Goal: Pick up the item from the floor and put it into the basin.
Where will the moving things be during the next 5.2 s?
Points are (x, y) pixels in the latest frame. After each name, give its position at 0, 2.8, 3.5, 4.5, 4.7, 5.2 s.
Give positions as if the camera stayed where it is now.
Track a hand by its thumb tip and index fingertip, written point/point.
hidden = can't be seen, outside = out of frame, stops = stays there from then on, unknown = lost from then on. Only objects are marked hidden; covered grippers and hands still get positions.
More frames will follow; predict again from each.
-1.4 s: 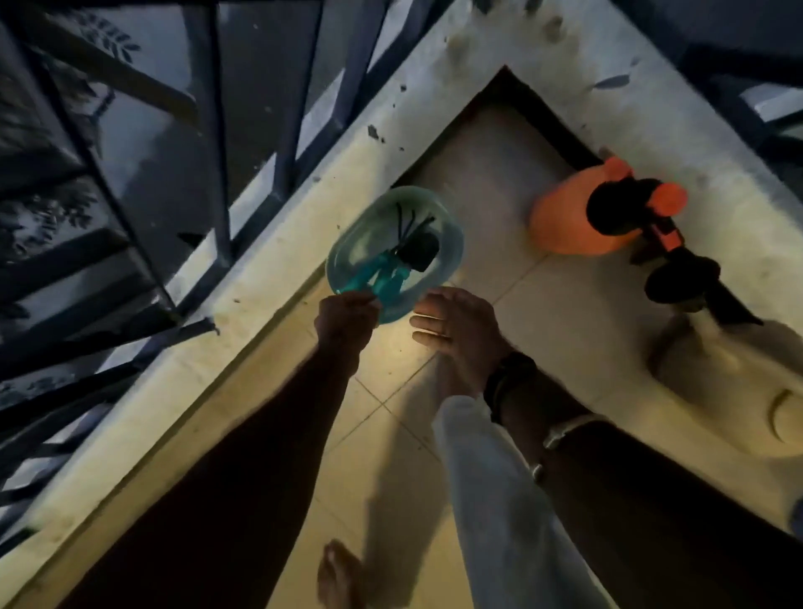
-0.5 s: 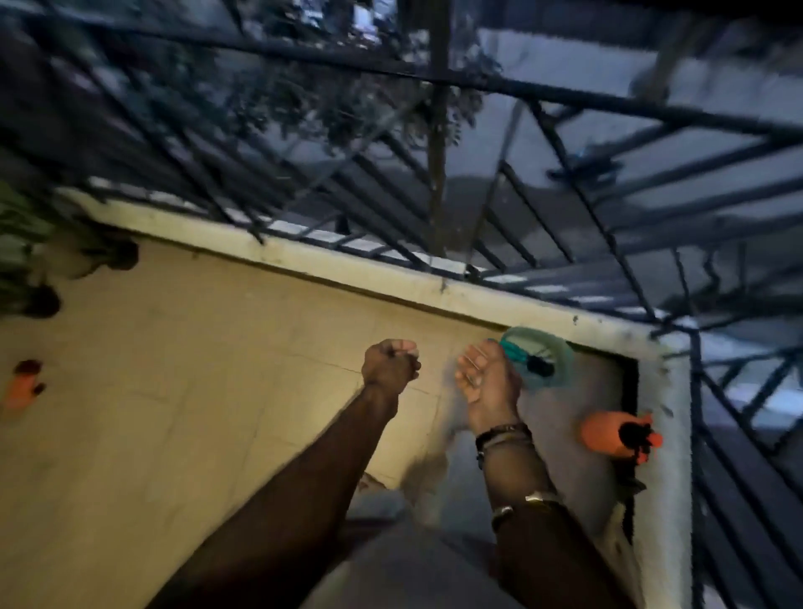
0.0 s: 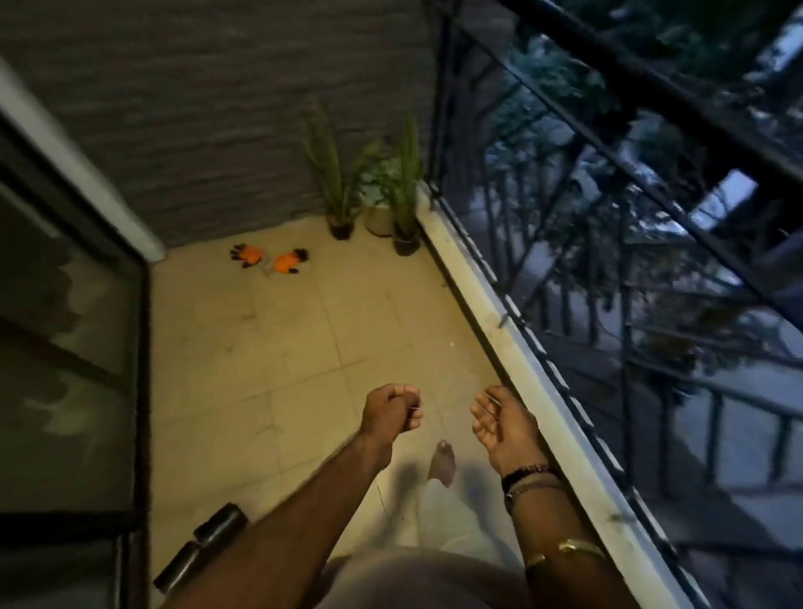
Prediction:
orange and grey work glove: (248, 256) (258, 228) (280, 121) (493, 240) (563, 313) outside
orange and grey work glove: (287, 261) (251, 178) (248, 78) (471, 214) (548, 300) outside
left hand: (415, 399)/(419, 397) (237, 179)/(235, 175) (251, 48)/(245, 55) (510, 192)/(516, 194) (607, 282)/(623, 287) outside
right hand: (483, 389)/(477, 391) (263, 183)/(264, 181) (277, 85)/(272, 94) (496, 222)/(511, 212) (601, 301)/(617, 308) outside

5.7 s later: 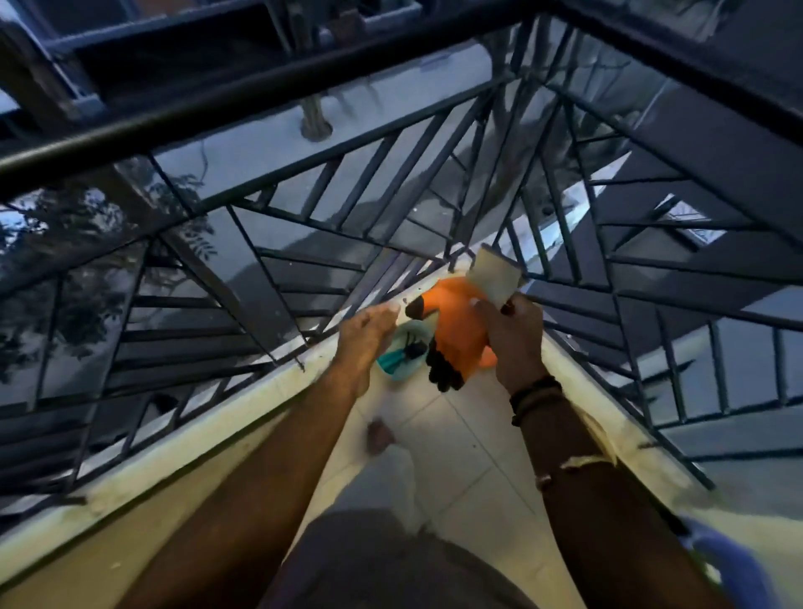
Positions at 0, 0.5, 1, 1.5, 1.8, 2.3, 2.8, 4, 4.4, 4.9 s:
orange and grey work glove: (459, 324) (437, 323) (407, 345) (401, 348) stops
orange and grey work glove: (463, 326) (440, 322) (410, 345) (403, 348) stops
left hand: (402, 307)/(401, 314) (403, 320)/(410, 322) (389, 347)/(387, 345) (365, 350)/(362, 346) (352, 354)/(348, 348) (323, 534)/(317, 530) outside outside outside outside
right hand: (472, 297)/(475, 290) (452, 299)/(454, 297) (418, 341)/(419, 338) (414, 333)/(414, 333) (397, 304)/(393, 302) (324, 423)/(312, 421) outside outside outside outside

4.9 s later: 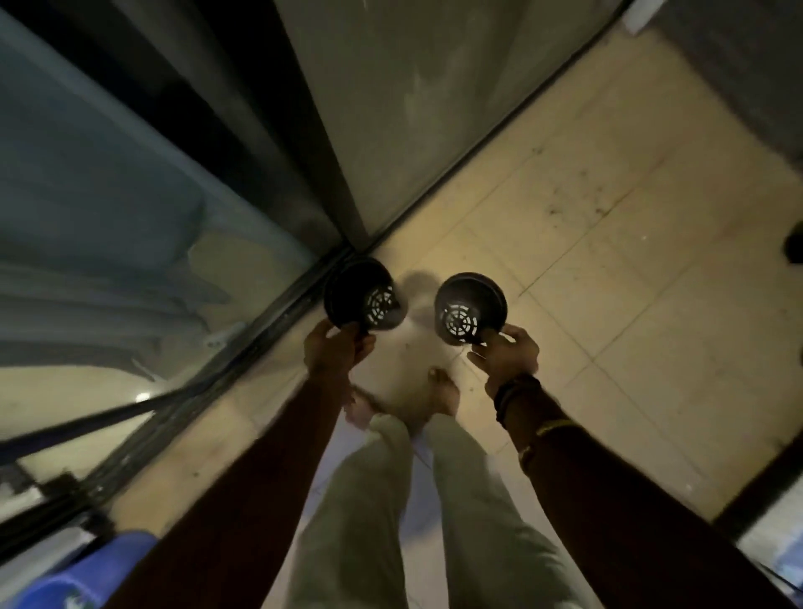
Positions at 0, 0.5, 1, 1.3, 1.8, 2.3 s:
small black plastic pot: (364, 295) (539, 261) (670, 473) outside outside outside
small black plastic pot: (470, 309) (683, 368) outside outside outside outside
left hand: (356, 329)/(348, 322) (532, 315)/(517, 281) (658, 532)/(660, 470) outside outside outside
right hand: (481, 338)/(494, 327) (705, 453)/(734, 449) outside outside outside outside

